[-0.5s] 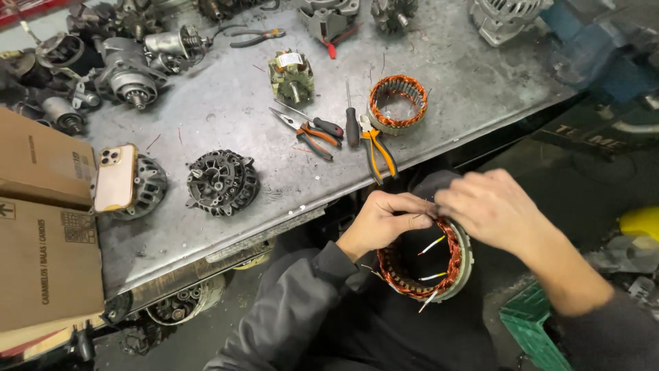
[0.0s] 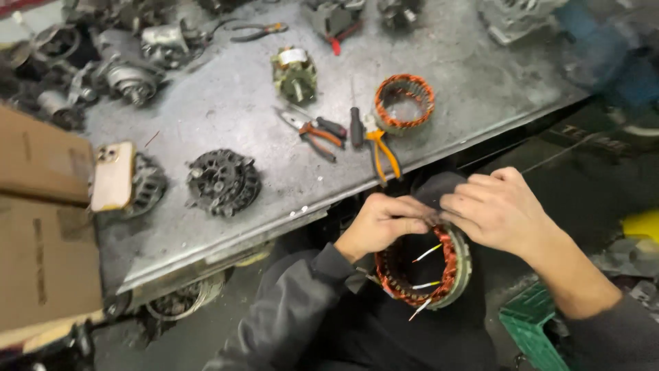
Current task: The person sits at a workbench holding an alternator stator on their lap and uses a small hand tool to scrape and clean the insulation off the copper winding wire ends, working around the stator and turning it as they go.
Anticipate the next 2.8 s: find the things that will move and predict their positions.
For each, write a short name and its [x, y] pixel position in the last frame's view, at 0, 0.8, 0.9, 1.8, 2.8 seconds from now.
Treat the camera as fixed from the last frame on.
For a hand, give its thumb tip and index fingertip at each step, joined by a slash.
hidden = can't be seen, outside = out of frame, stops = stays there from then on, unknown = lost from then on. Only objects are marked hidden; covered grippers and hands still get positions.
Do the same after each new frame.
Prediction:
right hand: [444, 215]/[447, 205] [433, 224]/[442, 215] [439, 209]/[448, 201] [446, 211]/[456, 204] [442, 200]/[454, 196]

